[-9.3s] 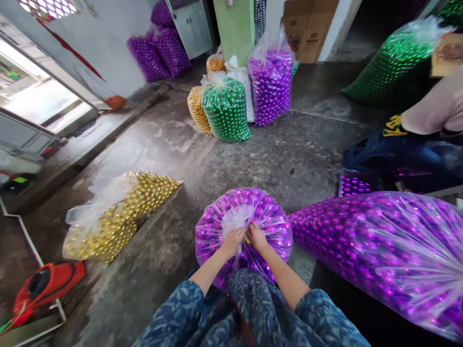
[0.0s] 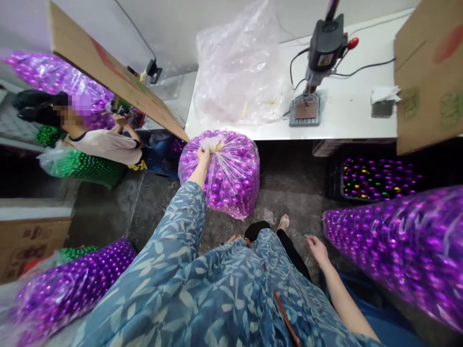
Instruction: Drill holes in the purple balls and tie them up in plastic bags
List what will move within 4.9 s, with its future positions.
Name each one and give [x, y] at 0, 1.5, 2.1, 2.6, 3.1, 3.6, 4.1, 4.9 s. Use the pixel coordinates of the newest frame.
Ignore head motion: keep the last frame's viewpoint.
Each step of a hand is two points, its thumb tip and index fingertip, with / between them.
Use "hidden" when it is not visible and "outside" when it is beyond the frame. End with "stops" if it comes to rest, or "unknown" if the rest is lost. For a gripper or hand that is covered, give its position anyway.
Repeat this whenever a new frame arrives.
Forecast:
clear plastic bag of purple balls: [221, 173] [212, 152] [213, 156] [215, 157] [214, 155] [213, 155] [210, 151] [210, 151]
yellow plastic tie string: [219, 147] [216, 137] [220, 149] [222, 154] [219, 153] [220, 150] [216, 148] [222, 148]
left hand: [210, 149]/[207, 148] [206, 151]/[205, 154] [204, 152]/[203, 155] [215, 155]/[212, 152] [211, 155]/[205, 161] [211, 155]/[205, 158] [207, 153]/[207, 155] [205, 147]/[202, 151]
right hand: [303, 233]/[305, 238] [228, 120]/[235, 133] [216, 150]/[219, 150] [221, 154]/[224, 154] [217, 153]/[223, 154] [220, 151]/[224, 153] [213, 145]/[223, 157] [217, 153]/[222, 155]

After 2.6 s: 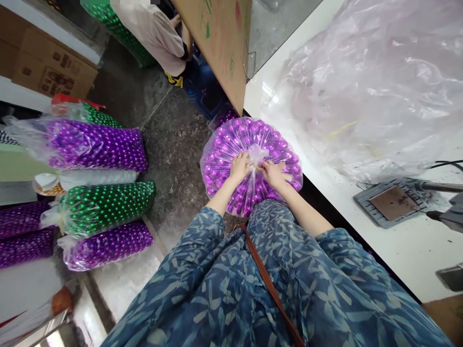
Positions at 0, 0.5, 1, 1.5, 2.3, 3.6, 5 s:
yellow plastic tie string: [259, 168] [256, 167] [260, 164] [257, 170] [264, 166] [256, 177] [264, 173]
left hand: [252, 165]/[251, 159] [247, 165]/[237, 163] [247, 164]/[240, 160] [246, 159]/[243, 163] [246, 160]/[241, 157] [253, 170]/[246, 169] unknown
right hand: [258, 168]/[262, 167] [255, 167]/[260, 169] [259, 169]/[262, 168] [256, 172]/[257, 179] [255, 170]/[258, 171] [253, 171]/[255, 171] [254, 178]/[259, 180]

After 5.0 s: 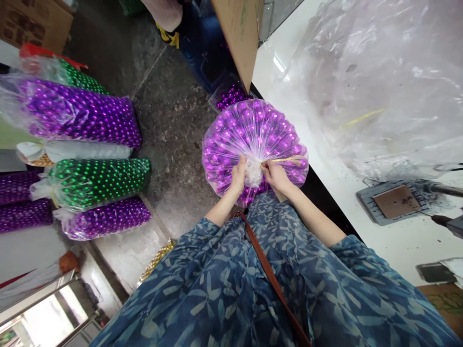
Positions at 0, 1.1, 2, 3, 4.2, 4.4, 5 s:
right hand: [257, 166]/[262, 169] [266, 137]/[263, 150] [264, 160]/[264, 166] [258, 169]/[262, 168] [262, 161]/[263, 164] [261, 165]/[262, 164] [257, 165]/[260, 162]

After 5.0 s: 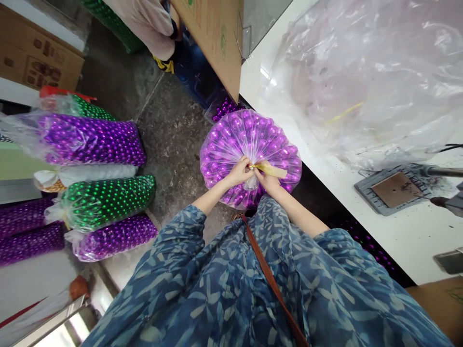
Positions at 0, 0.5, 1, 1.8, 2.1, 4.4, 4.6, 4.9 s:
clear plastic bag of purple balls: [250, 157] [250, 158] [250, 157] [250, 158] [249, 158] [246, 165] [256, 167] [259, 167]
yellow plastic tie string: [263, 168] [258, 168] [254, 162] [253, 166] [251, 166] [247, 154] [245, 159] [240, 167]
left hand: [251, 171]/[249, 169] [250, 161]/[245, 167] [246, 161]/[242, 168] [247, 160]/[243, 162] [248, 164]/[247, 159] [238, 151]/[235, 158] unknown
right hand: [251, 167]/[254, 164] [251, 165]/[256, 166] [250, 164]/[255, 165] [249, 168]/[254, 170] [248, 166]/[253, 171] [280, 146]/[283, 150] [310, 125]/[314, 123] [373, 111]/[369, 98]

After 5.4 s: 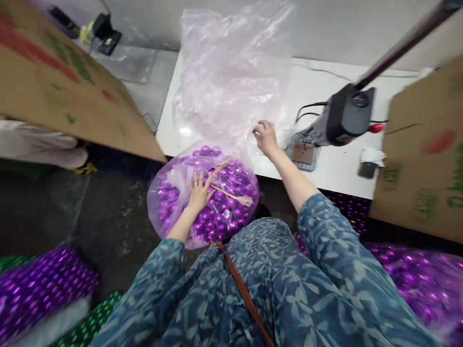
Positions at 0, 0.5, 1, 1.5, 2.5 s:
clear plastic bag of purple balls: [204, 195] [202, 196] [200, 191] [208, 184] [211, 187]
yellow plastic tie string: [218, 185] [228, 165] stops
left hand: [212, 191]/[211, 178] [192, 207]/[176, 201] [177, 218]/[179, 226] [196, 218]/[198, 222] [246, 187]/[247, 179]
right hand: [253, 136]/[250, 132] [240, 172]/[245, 171] [240, 159]/[240, 170] [265, 147]/[262, 157] [253, 120]/[255, 126]

